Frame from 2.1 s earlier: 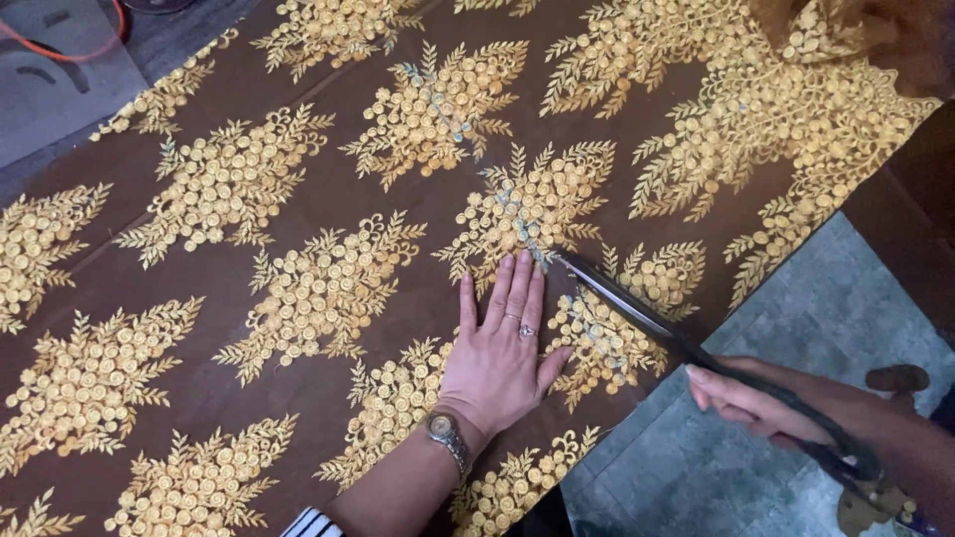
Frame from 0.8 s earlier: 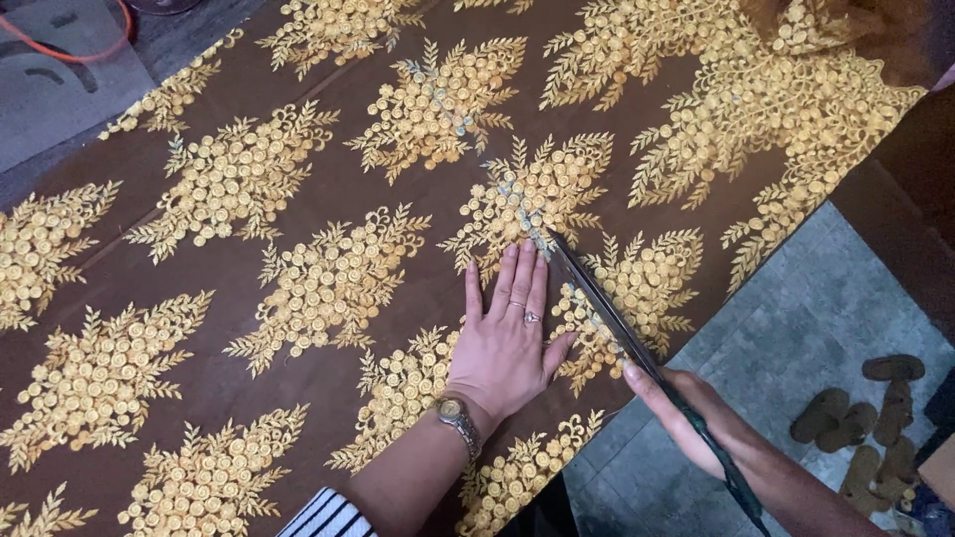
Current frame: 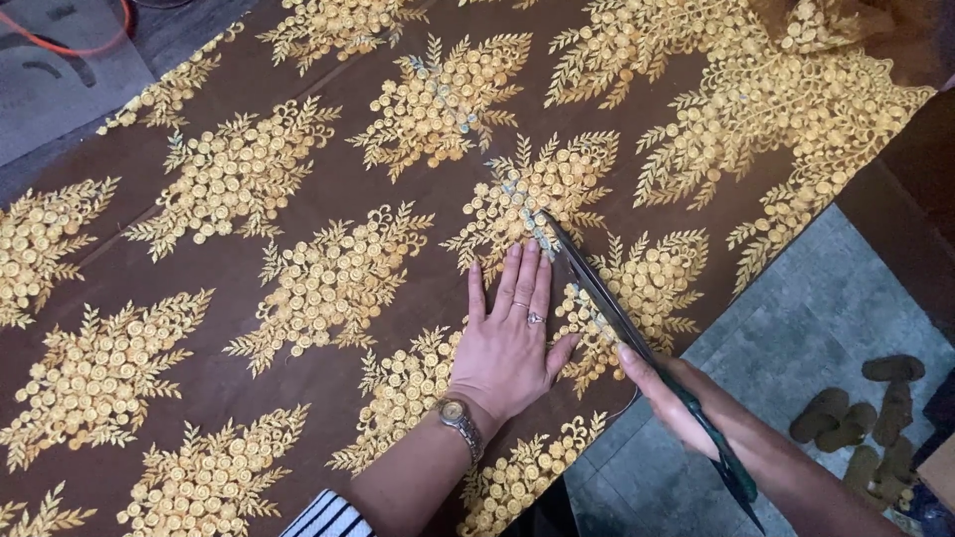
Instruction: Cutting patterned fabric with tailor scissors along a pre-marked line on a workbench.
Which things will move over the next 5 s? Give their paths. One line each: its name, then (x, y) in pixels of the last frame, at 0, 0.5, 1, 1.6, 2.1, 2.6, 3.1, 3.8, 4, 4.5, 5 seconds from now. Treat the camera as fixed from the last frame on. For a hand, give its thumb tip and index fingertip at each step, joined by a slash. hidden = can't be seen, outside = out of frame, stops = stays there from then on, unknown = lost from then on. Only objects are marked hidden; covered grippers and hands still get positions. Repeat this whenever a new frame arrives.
green-handled tailor scissors: (636, 342) (632, 343) (632, 339) (595, 326) (591, 324) (592, 326) (628, 315) (658, 254) (660, 244) (670, 232) (664, 216)
left hand: (582, 336)/(549, 256) (582, 337)/(548, 258) (576, 325)/(541, 248) (526, 264)/(503, 195) (527, 262)/(505, 193) (526, 260)/(504, 191) (526, 257)/(502, 187) (526, 257)/(500, 180) stops
right hand: (620, 351)/(608, 376) (615, 351)/(611, 348) (621, 349)/(649, 397) (580, 328)/(608, 393) (573, 333)/(602, 390) (572, 328)/(604, 382) (628, 324)/(617, 373) (666, 266)/(680, 308) (677, 259)/(673, 297) (720, 246)/(694, 261) (668, 240)/(685, 263)

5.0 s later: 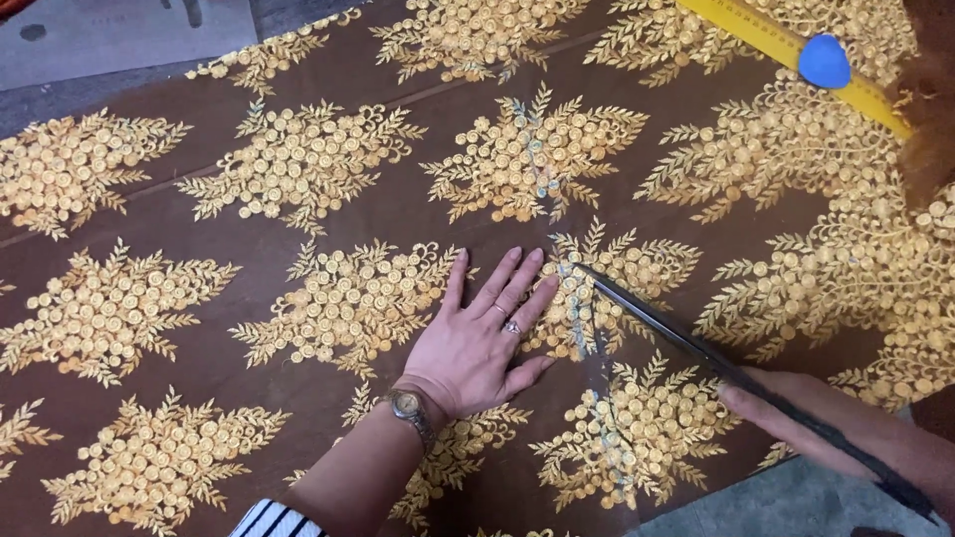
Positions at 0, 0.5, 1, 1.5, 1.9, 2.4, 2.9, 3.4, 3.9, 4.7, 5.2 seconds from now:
green-handled tailor scissors: (718, 365) (716, 370) (717, 383) (702, 389) (682, 408) (661, 411) (664, 417) (633, 405) (641, 412) (616, 395) (617, 391)
right hand: (712, 395)/(721, 423) (710, 393)/(709, 420) (736, 415)/(702, 409) (707, 411)/(704, 419) (677, 424)/(698, 476) (668, 423)/(659, 472) (681, 419)/(659, 472) (631, 427)/(630, 468) (648, 425)/(636, 474) (609, 414)/(612, 468) (609, 411)/(617, 460)

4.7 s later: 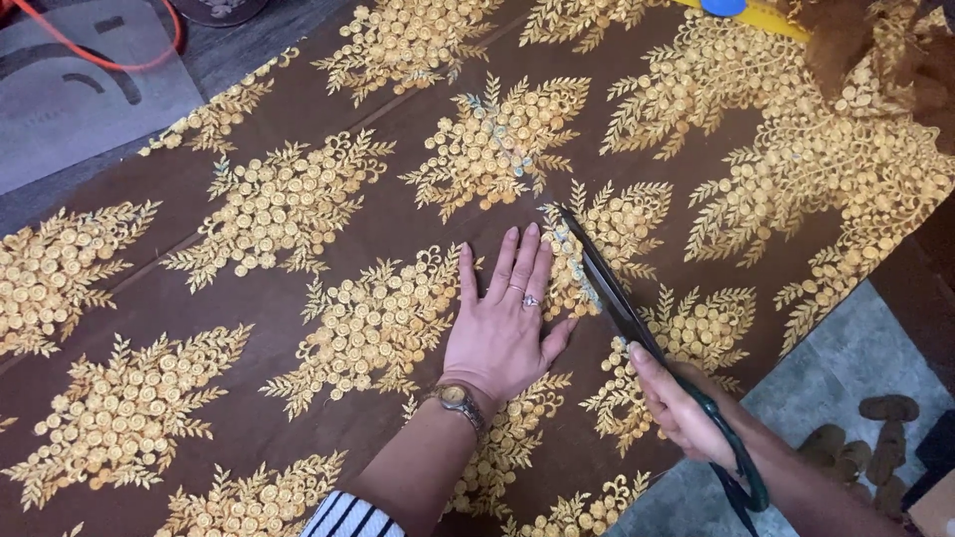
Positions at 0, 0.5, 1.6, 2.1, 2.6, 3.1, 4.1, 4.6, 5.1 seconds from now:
green-handled tailor scissors: (639, 336) (638, 332) (633, 315) (631, 317) (629, 320) (630, 324) (586, 302) (586, 301) (626, 293)
right hand: (638, 354)/(656, 401) (638, 351)/(659, 393) (621, 328)/(655, 378) (622, 330)/(653, 383) (621, 338)/(656, 384) (633, 336)/(646, 394) (580, 305)/(584, 374) (578, 305)/(585, 374) (635, 303)/(647, 364)

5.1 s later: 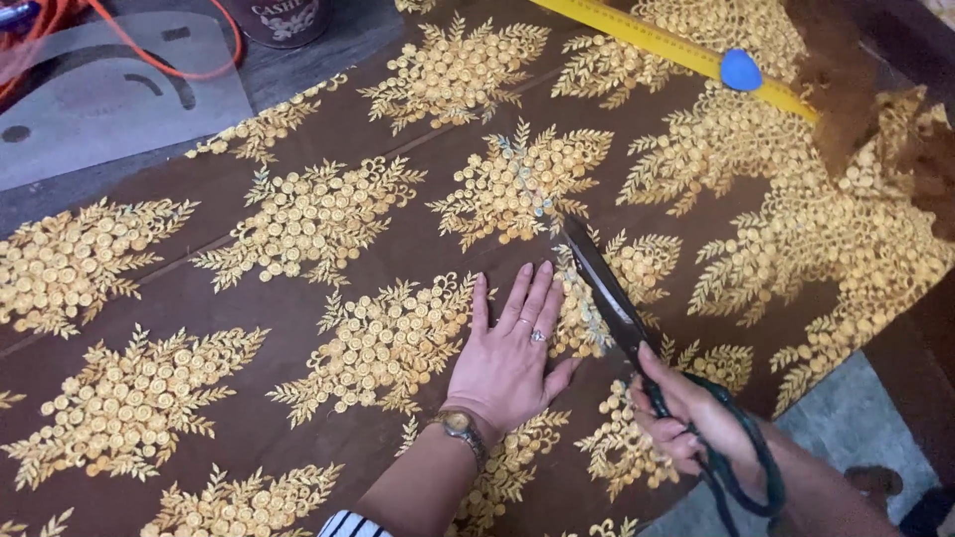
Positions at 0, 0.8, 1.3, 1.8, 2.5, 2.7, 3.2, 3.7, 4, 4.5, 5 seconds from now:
green-handled tailor scissors: (633, 337) (675, 278) (689, 275) (697, 274) (696, 280) (685, 282) (628, 290) (622, 290) (618, 289) (617, 290) (603, 276)
right hand: (641, 348)/(647, 408) (678, 292)/(714, 332) (678, 294)/(717, 323) (681, 293)/(710, 320) (676, 298)/(722, 321) (691, 304)/(736, 339) (623, 303)/(648, 353) (614, 297)/(639, 350) (609, 296)/(637, 349) (606, 296)/(638, 348) (594, 282)/(628, 336)

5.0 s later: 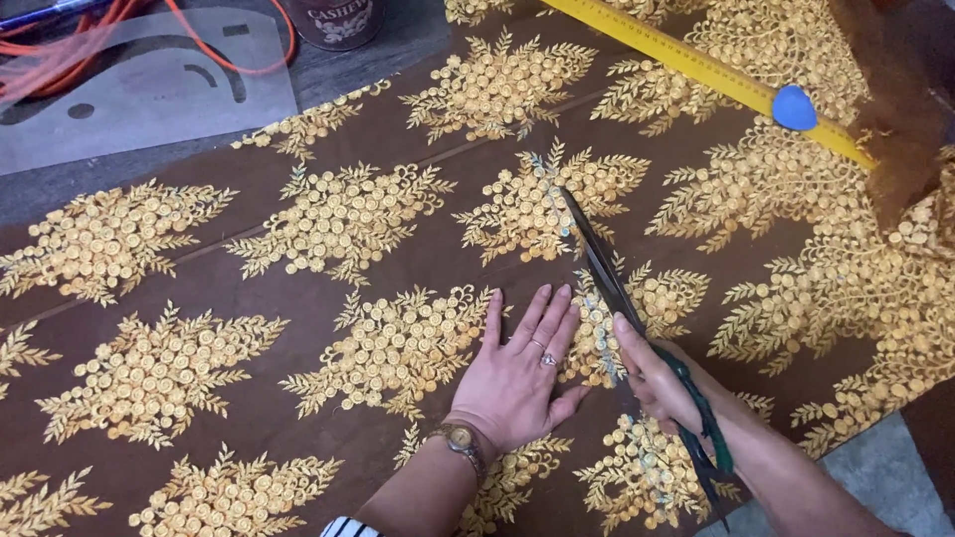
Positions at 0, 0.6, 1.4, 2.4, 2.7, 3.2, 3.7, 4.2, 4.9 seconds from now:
green-handled tailor scissors: (622, 309) (623, 315) (584, 299) (561, 290) (559, 290) (556, 289) (561, 292) (636, 268) (676, 230)
left hand: (593, 391)/(578, 306) (593, 389)/(576, 304) (516, 276)/(499, 209) (517, 277)/(498, 208) (517, 277)/(498, 207) (516, 277)/(497, 206) (522, 275)/(501, 204) (549, 242)/(518, 174) (571, 227)/(536, 164)
right hand: (612, 314)/(641, 373) (616, 318)/(634, 380) (573, 306)/(575, 363) (545, 290)/(540, 347) (541, 292)/(539, 351) (539, 291)/(537, 343) (543, 292)/(543, 343) (650, 277)/(642, 338) (683, 230)/(691, 275)

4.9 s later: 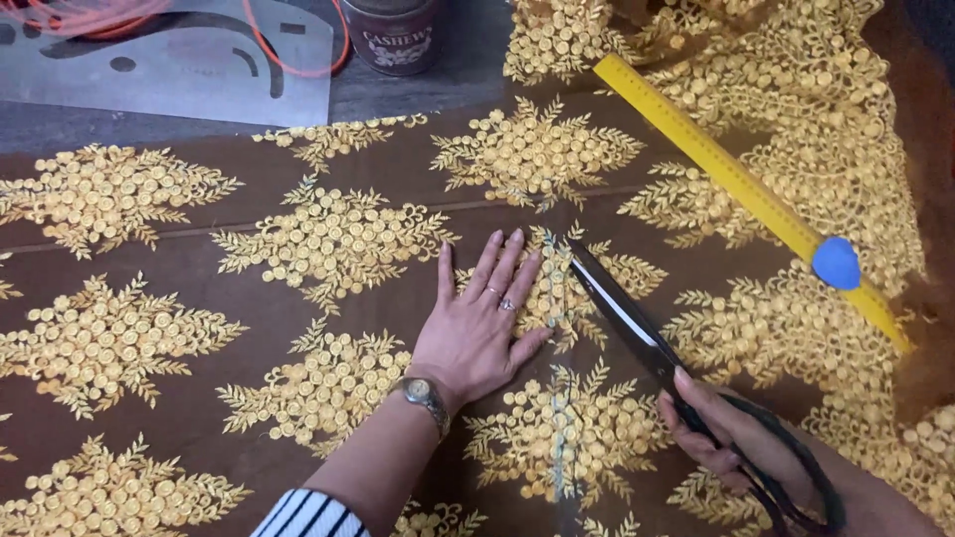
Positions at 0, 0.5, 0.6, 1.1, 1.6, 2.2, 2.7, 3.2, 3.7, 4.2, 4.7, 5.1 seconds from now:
green-handled tailor scissors: (666, 365) (692, 381) (684, 378) (679, 352) (674, 342) (653, 360) (590, 347) (578, 349) (595, 371) (577, 346) (571, 344) (580, 359)
right hand: (672, 369)/(667, 419) (721, 377)/(682, 411) (711, 373)/(671, 408) (700, 371)/(691, 394) (713, 476)/(664, 363) (662, 369)/(657, 419) (593, 354)/(583, 413) (573, 362)/(570, 423) (609, 372)/(585, 437) (568, 349)/(568, 416) (566, 347)/(563, 414) (589, 356)/(567, 422)

